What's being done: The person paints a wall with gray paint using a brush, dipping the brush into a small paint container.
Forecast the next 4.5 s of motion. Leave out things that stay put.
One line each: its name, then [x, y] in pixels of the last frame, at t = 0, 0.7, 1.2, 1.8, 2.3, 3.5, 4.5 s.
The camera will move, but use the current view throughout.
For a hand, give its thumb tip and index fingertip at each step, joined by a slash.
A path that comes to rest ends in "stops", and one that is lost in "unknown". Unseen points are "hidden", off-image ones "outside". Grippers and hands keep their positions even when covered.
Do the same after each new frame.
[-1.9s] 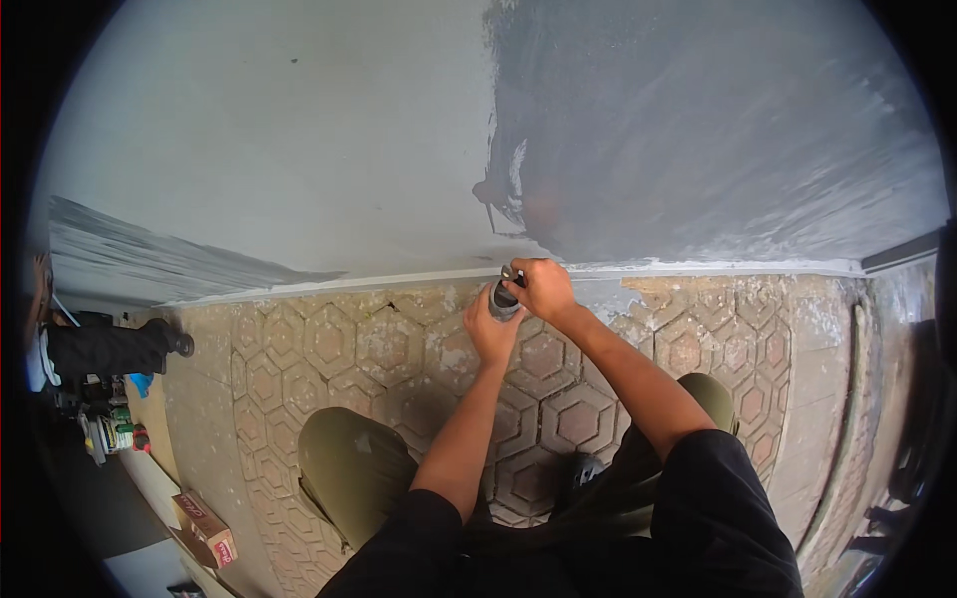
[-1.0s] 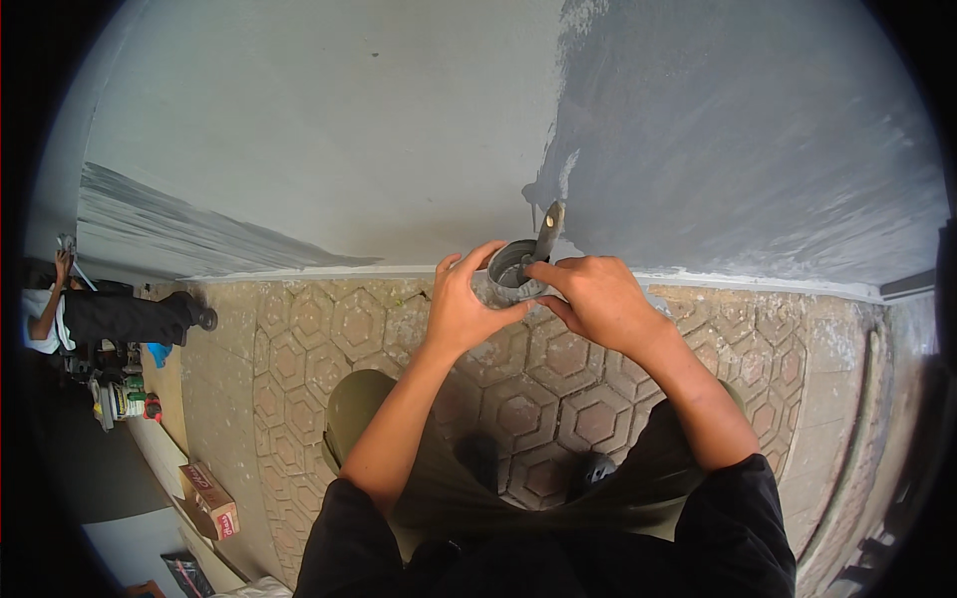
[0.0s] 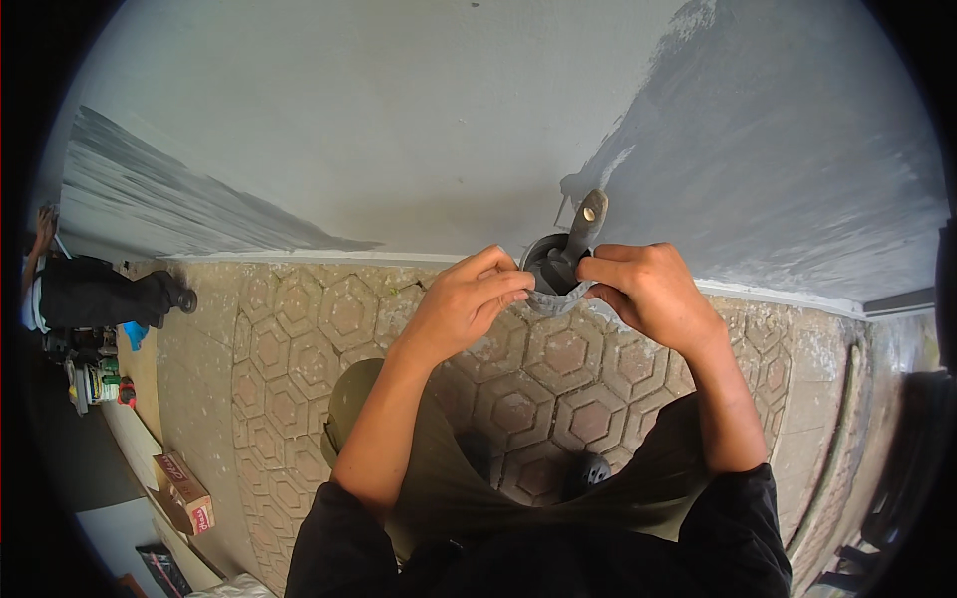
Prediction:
small plastic paint container: [553, 275] [538, 275] [526, 305] [526, 287] [523, 291] [535, 326] [537, 321]
gray paint brush: [577, 244] [556, 255] [549, 264] [540, 275] [546, 259] [564, 305] [581, 303]
left hand: [519, 293]/[530, 280] [525, 290]/[528, 280] [526, 294]/[530, 284] [515, 299]/[516, 290] [512, 302]/[514, 293] [512, 339]/[517, 333] [520, 333]/[526, 325]
right hand: [601, 293]/[583, 270] [455, 136]/[541, 12] [476, 212]/[482, 96] [403, 214]/[340, 134] [428, 147]/[420, 107] [581, 295]/[580, 286] [638, 280]/[637, 278]

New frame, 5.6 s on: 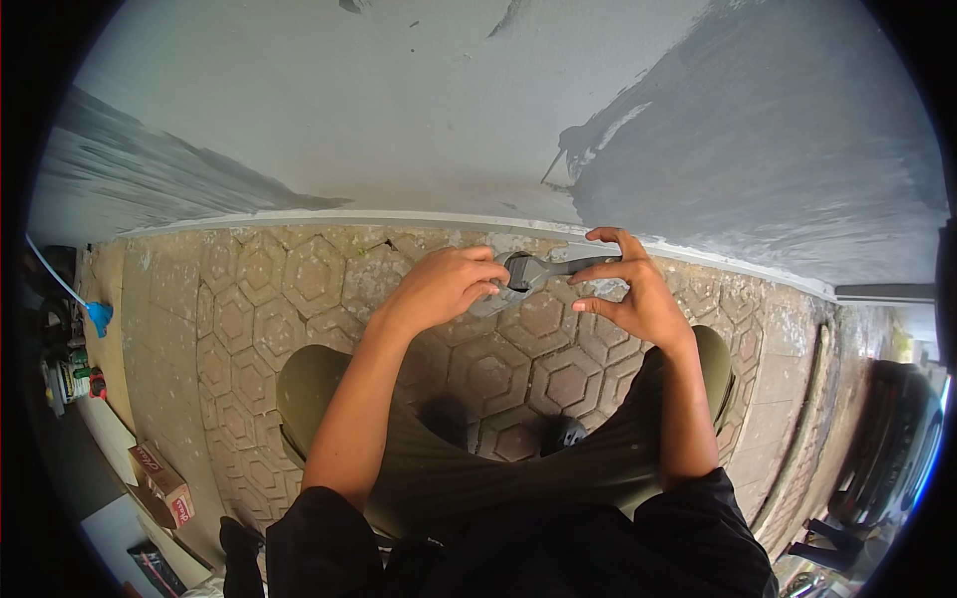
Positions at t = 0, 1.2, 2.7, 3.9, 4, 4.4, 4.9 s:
small plastic paint container: [511, 280] [507, 256] [516, 281] [516, 282] [517, 281] [518, 277] [509, 263]
gray paint brush: [555, 269] [545, 239] [559, 266] [553, 270] [556, 266] [556, 263] [550, 250]
left hand: [495, 289]/[500, 281] [495, 269]/[497, 261] [505, 292]/[511, 282] [503, 290]/[510, 283] [502, 290]/[509, 283] [500, 290]/[507, 280] [491, 280]/[496, 270]
right hand: [577, 307]/[574, 270] [562, 241]/[538, 168] [587, 265]/[573, 239] [587, 295]/[563, 278] [580, 283]/[554, 260] [555, 14]/outside [574, 268]/[554, 196]

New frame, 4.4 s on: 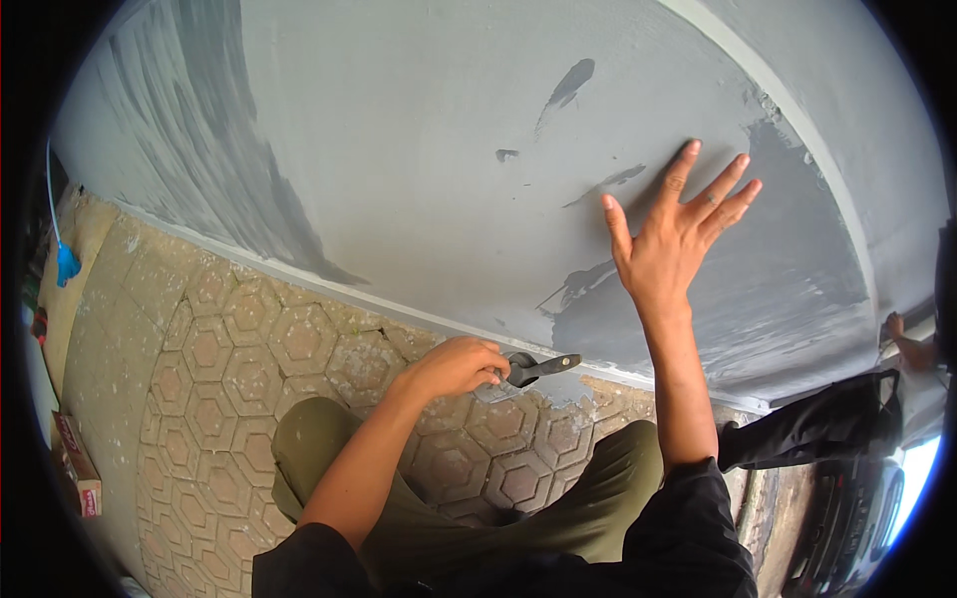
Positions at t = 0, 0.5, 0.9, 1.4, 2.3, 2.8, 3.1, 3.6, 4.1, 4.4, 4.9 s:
small plastic paint container: [511, 375] [508, 363] [511, 376] [516, 381] [508, 376] [509, 389] [508, 392] [506, 383] [504, 384] [510, 388] [512, 400]
gray paint brush: [543, 368] [541, 357] [539, 373] [545, 377] [538, 371] [527, 388] [525, 392] [537, 378] [530, 383] [538, 383] [535, 395]
left hand: [496, 383]/[501, 377] [492, 374]/[496, 367] [496, 383]/[501, 377] [499, 387]/[506, 383] [491, 383]/[497, 377] [496, 393]/[498, 389] [496, 394]/[498, 391] [494, 389]/[498, 385] [489, 389]/[490, 384] [494, 395]/[496, 389] [494, 404]/[497, 397]
right hand: [602, 202]/[687, 149] [566, 368]/[564, 315] [580, 374]/[547, 357] [578, 392]/[549, 384] [566, 384]/[546, 346] [562, 404]/[534, 382] [560, 419]/[529, 390] [550, 277]/[608, 218] [567, 394]/[534, 360] [567, 392]/[541, 353] [566, 398]/[536, 377]

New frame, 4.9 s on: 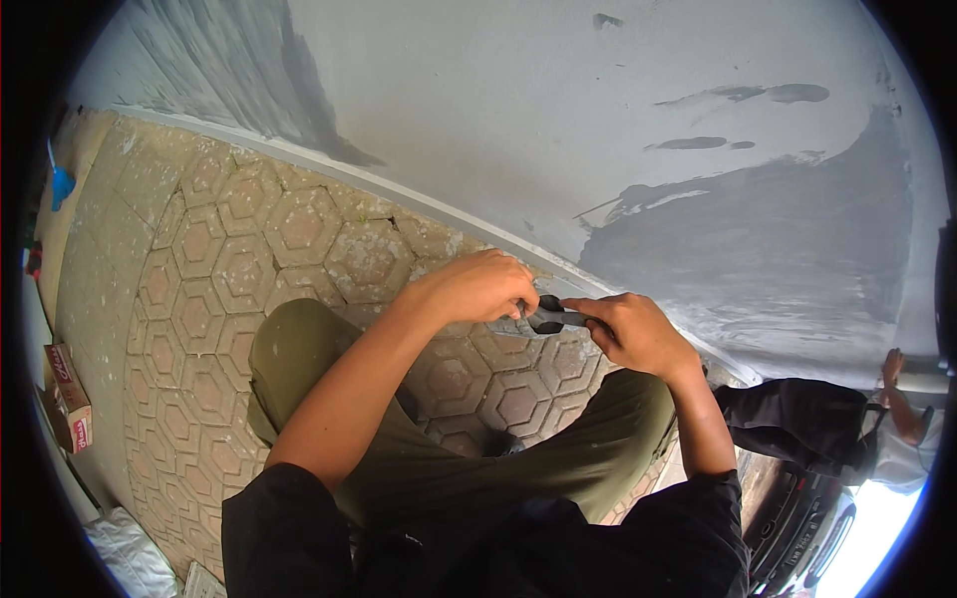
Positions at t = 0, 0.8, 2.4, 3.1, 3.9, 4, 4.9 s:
gray paint brush: [564, 317] [571, 309] [565, 313] [556, 304] [547, 295] [546, 295] [546, 317]
right hand: [597, 326]/[569, 296] [601, 336]/[566, 309] [596, 329]/[551, 308] [612, 211]/[659, 132] [590, 307]/[545, 277] [591, 307]/[545, 280] [582, 329]/[549, 314]

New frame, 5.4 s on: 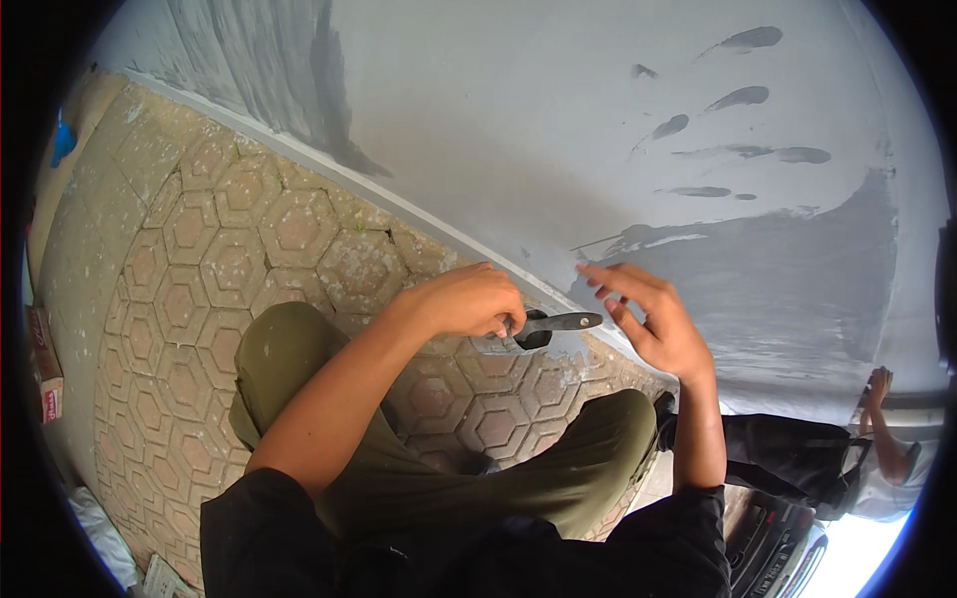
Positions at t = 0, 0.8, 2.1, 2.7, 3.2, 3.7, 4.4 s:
small plastic paint container: [519, 335] [535, 321] [442, 202] [404, 61] [314, 106] [392, 217] hidden
gray paint brush: [558, 323] [566, 312] [695, 48] [748, 9] [850, 268] [737, 55] hidden
left hand: [501, 338]/[505, 334] [514, 325]/[516, 323] [423, 196]/[423, 170] [387, 59]/[387, 35] [294, 104]/[295, 79] [358, 225]/[363, 216] [411, 328]/[426, 310]
right hand: [607, 313]/[579, 277] [588, 332]/[581, 294] outside [789, 55]/[805, 13] [836, 329]/[858, 316] [644, 127]/[689, 40] unknown

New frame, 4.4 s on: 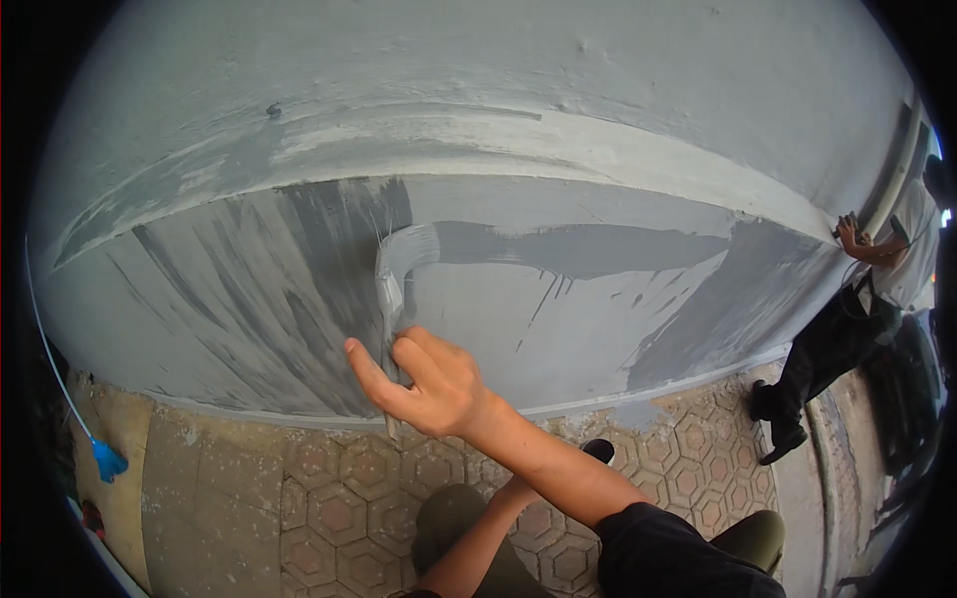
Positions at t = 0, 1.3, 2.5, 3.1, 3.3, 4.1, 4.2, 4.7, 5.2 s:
small plastic paint container: hidden [515, 453] [530, 442] [523, 448] [520, 455] [525, 456] stops
gray paint brush: [395, 292] [733, 284] [702, 274] [563, 366] [551, 375] [610, 289] [646, 272] [538, 377] [567, 356]
left hand: [567, 476]/[566, 462] [506, 463]/[506, 461] [524, 454]/[526, 451] [517, 460]/[518, 456] [515, 463]/[516, 460] [519, 466]/[519, 467] stops
right hand: [390, 361]/[355, 344] [733, 307]/[738, 291] [700, 323]/[711, 301] [582, 412]/[556, 390] [571, 411]/[544, 389] [648, 323]/[634, 295] [674, 330]/[667, 308] [559, 430]/[540, 409] [600, 377]/[598, 348]

